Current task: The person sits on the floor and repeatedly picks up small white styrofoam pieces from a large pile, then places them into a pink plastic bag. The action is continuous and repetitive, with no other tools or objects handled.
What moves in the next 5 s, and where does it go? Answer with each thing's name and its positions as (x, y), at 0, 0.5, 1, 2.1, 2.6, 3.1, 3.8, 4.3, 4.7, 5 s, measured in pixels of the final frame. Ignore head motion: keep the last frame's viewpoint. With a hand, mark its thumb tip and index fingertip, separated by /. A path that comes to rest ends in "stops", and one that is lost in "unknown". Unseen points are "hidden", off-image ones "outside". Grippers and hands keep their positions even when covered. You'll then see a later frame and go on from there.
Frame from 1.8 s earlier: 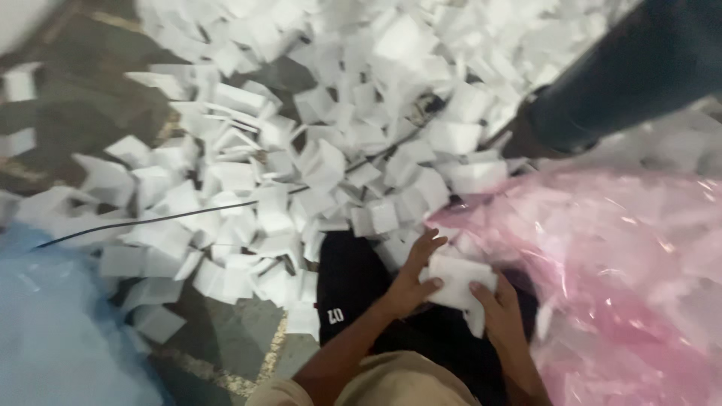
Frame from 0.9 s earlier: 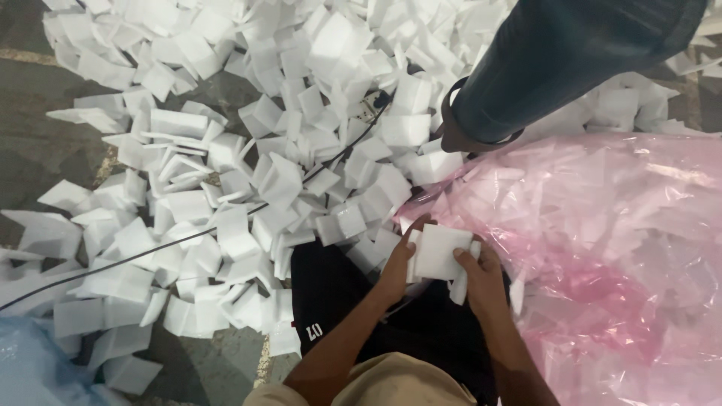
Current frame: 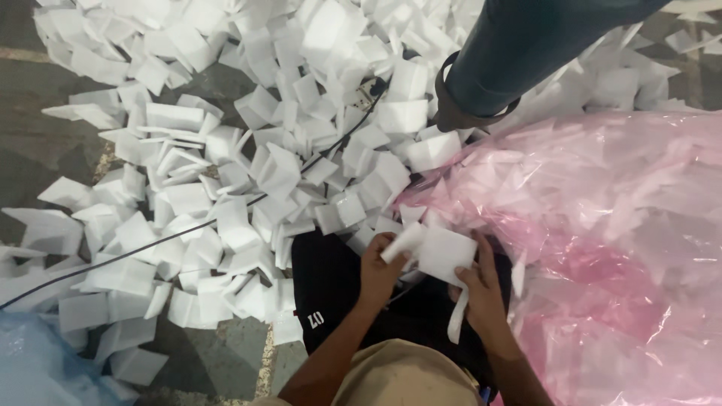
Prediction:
white foam square: (447, 255) (432, 264) (430, 272) (443, 248) (445, 215) (445, 158) (437, 217) (427, 235) (405, 257) (376, 236)
small white foam square: (403, 242) (397, 247) (392, 251) (417, 246) (425, 214) hidden hidden hidden (382, 286) (377, 270)
white foam triangle: (457, 317) (452, 319) (456, 328) (445, 317) (444, 286) (446, 221) (439, 281) (431, 297) (436, 326) (431, 320)
left hand: (408, 249)/(397, 247) (411, 271)/(401, 215) (375, 256)/(401, 214) (414, 260)/(411, 213) (421, 212)/(419, 183) (421, 137)/(421, 113) (425, 229)/(408, 184) (407, 237)/(404, 214) (390, 247)/(383, 234) (369, 235)/(350, 216)
right hand: (459, 273)/(472, 235) (445, 268)/(457, 265) (435, 279)/(441, 245) (447, 255)/(464, 220) (452, 221)/(457, 203) (455, 151)/(455, 142) (435, 230)/(466, 192) (424, 248)/(446, 210) (437, 272)/(446, 243) (435, 310)/(426, 299)

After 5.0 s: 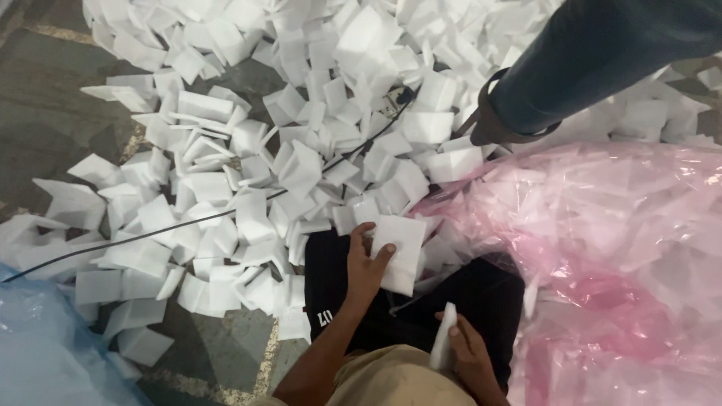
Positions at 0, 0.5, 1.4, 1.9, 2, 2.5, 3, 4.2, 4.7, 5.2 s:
white foam square: (398, 248) (414, 249) (432, 187) (432, 194) (431, 210) (422, 234) (421, 232) (429, 221) (506, 284) hidden
small white foam square: (397, 282) (417, 288) (428, 228) (424, 238) (419, 252) (422, 271) hidden hidden hidden hidden
white foam triangle: (444, 336) (444, 250) (457, 176) (455, 187) (453, 200) (450, 218) (447, 236) (452, 225) hidden hidden
left hand: (392, 246)/(373, 226) (419, 261)/(391, 221) (439, 173)/(429, 147) (440, 198)/(425, 164) (437, 218)/(425, 181) (430, 259)/(402, 202) (428, 219)/(413, 186) (437, 208)/(426, 183) (425, 293)/(411, 257) (347, 238)/(341, 213)
right hand: (450, 326)/(440, 314) (451, 256)/(452, 235) (470, 181)/(449, 173) (462, 199)/(464, 172) (455, 221)/(460, 189) (438, 259)/(452, 217) (449, 252)/(445, 216) (439, 244)/(463, 206) (538, 301)/(529, 293) (554, 301)/(551, 293)

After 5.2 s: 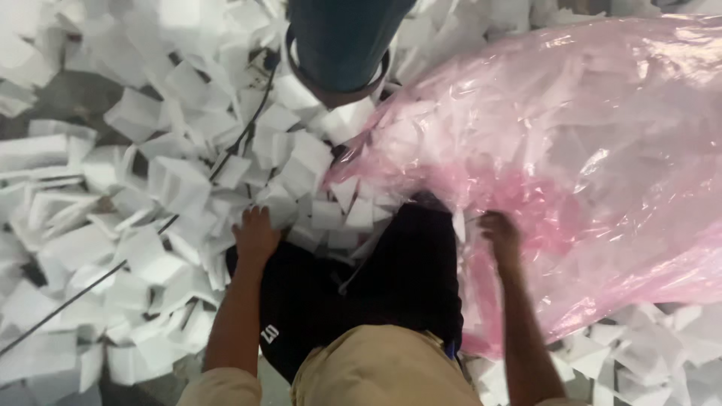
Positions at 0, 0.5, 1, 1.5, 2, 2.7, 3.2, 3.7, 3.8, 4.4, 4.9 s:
folded white foam piece: (271, 209) (274, 199) (331, 236) (317, 261) (322, 202) (310, 216) (323, 236) (314, 201) (312, 179) (304, 132) (325, 226)
white foam triangle: (459, 226) (453, 210) (373, 214) (346, 233) (350, 157) (334, 181) (338, 189) (342, 196) (340, 175) (328, 135) hidden
left hand: (280, 230)/(264, 207) (284, 222)/(278, 205) (338, 247)/(333, 231) (347, 248)/(321, 220) (332, 185)/(314, 160) (342, 207)/(316, 169) (341, 229)/(303, 186) (328, 178)/(299, 150) (323, 160)/(295, 132) (318, 112)/(288, 85) (341, 208)/(313, 175)
right hand: (490, 217)/(486, 209) (447, 215)/(458, 200) (394, 221)/(387, 191) (373, 235)/(363, 200) (378, 167)/(361, 164) (357, 199)/(357, 155) (361, 230)/(362, 184) (370, 186)/(348, 172) (371, 169)/(348, 158) (359, 128)/(340, 118) (365, 229)/(370, 185)

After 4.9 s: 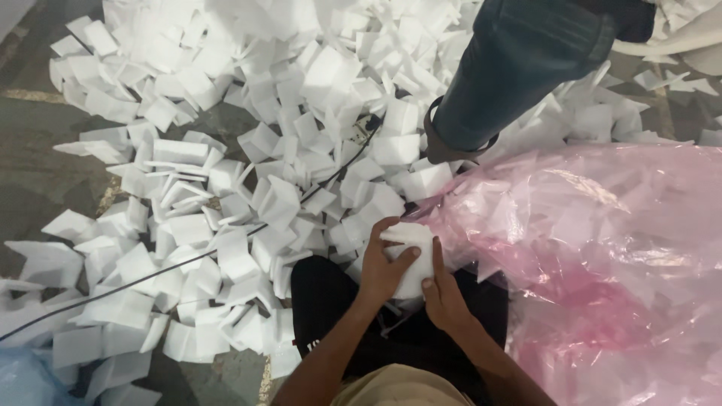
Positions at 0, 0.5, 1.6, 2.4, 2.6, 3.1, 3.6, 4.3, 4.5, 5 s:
folded white foam piece: (408, 259) (420, 281) (417, 209) (410, 275) (408, 289) (461, 327) hidden hidden hidden hidden
folded white foam piece: hidden hidden hidden hidden hidden hidden hidden (404, 272) (413, 291) (403, 268)
white foam triangle: hidden hidden hidden hidden hidden hidden hidden hidden (544, 318) (452, 276)
left hand: (416, 251)/(397, 218) (399, 283)/(404, 268) (416, 195)/(419, 183) (425, 258)/(421, 240) (421, 277)/(417, 259) (390, 281)/(388, 267) (311, 282)/(297, 263) (396, 302)/(389, 278) (403, 303)/(396, 288) (387, 270)/(375, 238)
right hand: (427, 279)/(439, 241) (454, 305)/(463, 268) (448, 204)/(424, 197) (437, 271)/(438, 237) (433, 290)/(433, 255) (497, 308)/(487, 302) (579, 359)/(573, 348) (555, 325)/(560, 320) (562, 322)/(563, 314) (449, 266)/(448, 236)

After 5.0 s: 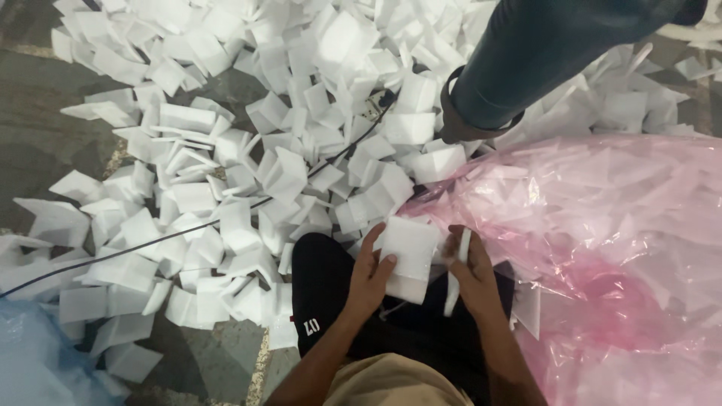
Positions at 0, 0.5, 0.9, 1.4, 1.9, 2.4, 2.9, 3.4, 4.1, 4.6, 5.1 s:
folded white foam piece: (407, 258) (404, 262) (403, 252) (413, 229) (425, 173) (416, 238) (409, 250) (413, 201) (418, 202) (449, 296) hidden
white foam triangle: (457, 271) (437, 257) (429, 248) (443, 208) (451, 171) (442, 220) (442, 213) (441, 206) hidden hidden hidden
left hand: (390, 259)/(381, 226) (388, 262)/(384, 231) (408, 258)/(390, 225) (418, 219)/(406, 191) (430, 162)/(417, 136) (421, 251)/(405, 210) (414, 261)/(391, 211) (417, 187)/(402, 159) (423, 190)/(407, 160) (425, 300)/(419, 271) (388, 232)/(381, 212)
right hand: (455, 260)/(457, 229) (446, 254)/(454, 234) (438, 261)/(437, 230) (447, 229)/(449, 202) (462, 167)/(442, 158) (430, 255)/(447, 215) (427, 270)/(438, 232) (452, 205)/(430, 198) (432, 221)/(448, 188) (480, 302)/(481, 283) (586, 296)/(587, 286)

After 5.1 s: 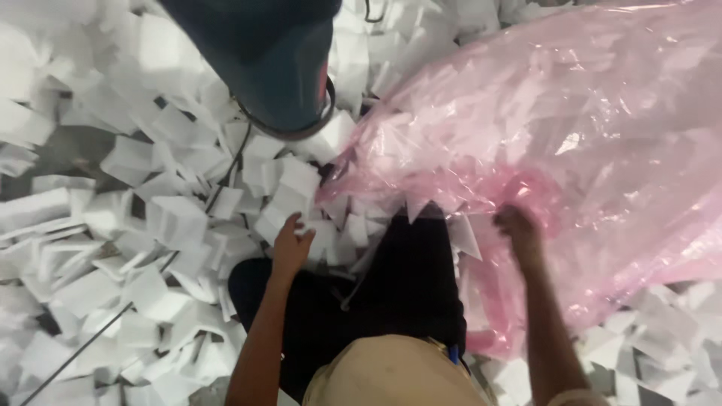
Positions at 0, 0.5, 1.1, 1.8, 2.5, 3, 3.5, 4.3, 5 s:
folded white foam piece: hidden (328, 189) (349, 250) (323, 266) (324, 232) (309, 178) (322, 247) (313, 218) (297, 158)
white foam triangle: (465, 237) (485, 245) (402, 240) (348, 248) (342, 200) (333, 154) (333, 177) (334, 218) hidden
left hand: (315, 231)/(302, 213) (328, 181)/(312, 163) (334, 260)/(317, 241) (321, 280)/(305, 256) (318, 232)/(304, 204) (303, 169)/(290, 145) (331, 276)/(309, 233) (309, 213)/(281, 186) (289, 148)/(263, 126)
right hand: (513, 216)/(512, 206) (487, 249)/(497, 237) (415, 243)/(411, 222) (363, 245)/(362, 221) (363, 202)/(348, 192) (344, 144)/(330, 143) (343, 267)/(351, 210) (351, 215)/(337, 200) (339, 153)/(326, 144)

